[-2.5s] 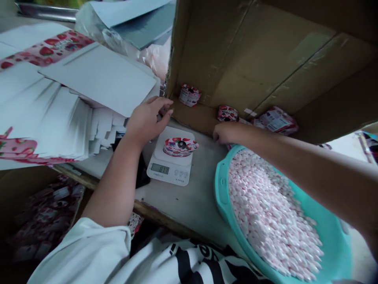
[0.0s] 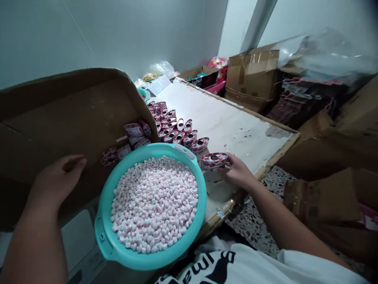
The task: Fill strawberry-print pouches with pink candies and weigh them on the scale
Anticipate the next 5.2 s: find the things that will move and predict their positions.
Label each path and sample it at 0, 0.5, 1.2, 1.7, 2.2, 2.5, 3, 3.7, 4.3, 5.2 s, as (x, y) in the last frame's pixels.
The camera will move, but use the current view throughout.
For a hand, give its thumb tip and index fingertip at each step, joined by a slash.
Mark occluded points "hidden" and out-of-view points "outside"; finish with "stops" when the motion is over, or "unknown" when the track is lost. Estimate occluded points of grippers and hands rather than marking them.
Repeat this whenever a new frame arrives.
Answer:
strawberry-print pouch: (214, 161) (196, 146) stops
strawberry-print pouch: (123, 151) (126, 149) (138, 186) (121, 183) (119, 181) (130, 186) (138, 187) (138, 187) (137, 183) (144, 188)
left hand: (97, 166)/(95, 151) (133, 155)/(129, 144) (140, 198)/(135, 180) (127, 192)/(118, 174) (120, 189)/(105, 183) (124, 196)/(121, 176) (131, 199)/(132, 182) (130, 199)/(130, 186) (129, 196)/(128, 179) (134, 199)/(137, 183)
right hand: (213, 167)/(215, 157) (199, 151)/(205, 143) (171, 211)/(148, 192) (165, 199)/(155, 191) (170, 221)/(146, 183) (167, 221)/(150, 193) (165, 199)/(156, 192) (129, 193)/(125, 186) (161, 205)/(152, 171) (138, 196)/(141, 186)

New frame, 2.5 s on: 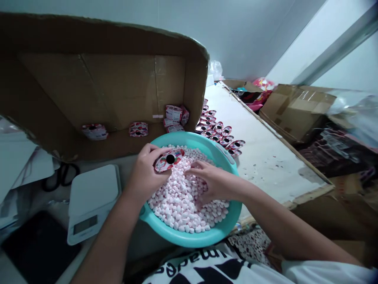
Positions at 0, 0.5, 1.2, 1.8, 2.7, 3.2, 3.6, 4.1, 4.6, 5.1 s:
strawberry-print pouch: (168, 161) (172, 165) (172, 165) (173, 161) (177, 169) (179, 166) (177, 164) (178, 165) (173, 165) (177, 164)
left hand: (168, 167)/(172, 148) (170, 173)/(175, 158) (171, 172)/(174, 161) (171, 169)/(174, 154) (174, 174)/(180, 160) (173, 174)/(179, 160) (174, 172)/(178, 158) (175, 173)/(180, 159) (174, 173)/(178, 158) (174, 172)/(178, 157)
right hand: (196, 208)/(182, 175) (196, 187)/(189, 177) (175, 167)/(173, 158) (196, 190)/(190, 157) (184, 173)/(186, 165) (182, 175)/(181, 156) (193, 211)/(190, 176) (193, 187)/(192, 183) (179, 167)/(176, 159) (181, 167)/(178, 162)

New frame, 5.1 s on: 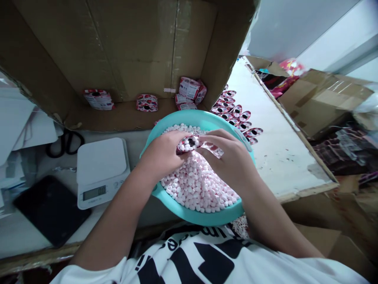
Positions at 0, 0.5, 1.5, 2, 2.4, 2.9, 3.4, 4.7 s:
strawberry-print pouch: (189, 144) (185, 145) (190, 144) (190, 145) (192, 142) (189, 137) (190, 140) (72, 159)
left hand: (188, 152)/(194, 136) (188, 152)/(194, 136) (187, 152)/(194, 137) (188, 153)/(194, 138) (184, 147)/(198, 130) (176, 144)/(194, 127) (176, 147)/(192, 129) (4, 123)/outside
right hand: (199, 147)/(195, 141) (198, 148)/(190, 140) (204, 151)/(189, 151) (213, 148)/(194, 146) (207, 149)/(191, 143) (211, 145)/(198, 146) (203, 147)/(208, 157) (189, 171)/(186, 156)

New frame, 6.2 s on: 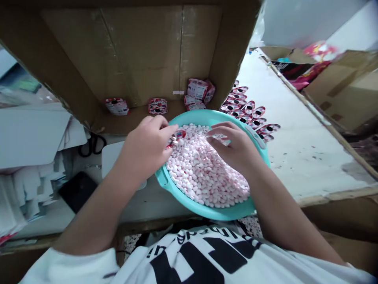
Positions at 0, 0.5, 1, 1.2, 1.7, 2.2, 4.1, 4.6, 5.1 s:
strawberry-print pouch: (175, 137) (183, 139) (186, 145) (185, 146) (115, 141) (112, 155) (301, 145) (277, 148) (277, 148)
left hand: (166, 144)/(175, 128) (176, 144)/(185, 130) (178, 148)/(190, 137) (179, 148)/(189, 137) (125, 148)/(124, 129) (117, 161)/(115, 142) (233, 128)/(225, 104) unknown
right hand: (209, 138)/(207, 138) (213, 144)/(210, 143) (213, 146)/(210, 145) (215, 145)/(211, 143) (211, 147)/(208, 145) (201, 171)/(196, 164) (283, 157)/(288, 137) (271, 155)/(295, 142) (218, 182)/(202, 141)

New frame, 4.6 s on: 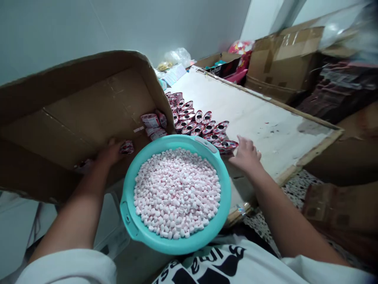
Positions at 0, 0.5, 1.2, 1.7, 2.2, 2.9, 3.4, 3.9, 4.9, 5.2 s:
strawberry-print pouch: hidden hidden (141, 174) (149, 179) (149, 177) (155, 178) (153, 179) (153, 175) stops
right hand: (231, 153)/(242, 134) (190, 204)/(162, 172) (176, 179)/(168, 171) (165, 181)/(154, 170) (185, 188)/(166, 161) (176, 182)/(171, 175) (163, 184)/(154, 168) (192, 200)/(176, 174) (181, 193)/(169, 165) (189, 198)/(181, 178)

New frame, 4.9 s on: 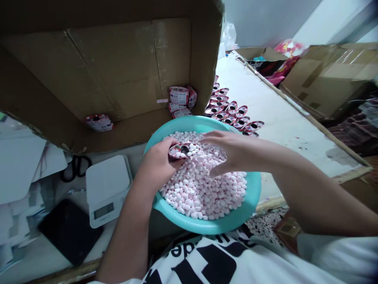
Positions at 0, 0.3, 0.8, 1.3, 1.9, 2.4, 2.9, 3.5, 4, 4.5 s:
strawberry-print pouch: (182, 151) (182, 150) (178, 153) (182, 152) (180, 152) (178, 150) (180, 149) (168, 144) (90, 181) (92, 179)
left hand: (184, 159)/(181, 147) (183, 159)/(179, 146) (183, 160)/(182, 148) (184, 159)/(182, 149) (181, 159)/(182, 148) (178, 157)/(178, 148) (178, 155)/(176, 146) (170, 153)/(161, 142) (100, 184)/(74, 171) (41, 201)/(46, 189)
right hand: (207, 175)/(196, 144) (207, 183)/(201, 161) (194, 155)/(193, 150) (196, 152)/(188, 150) (189, 164)/(174, 153) (193, 163)/(188, 155) (194, 160)/(193, 161) (204, 154)/(199, 161) (191, 180)/(184, 163) (193, 172)/(190, 165)

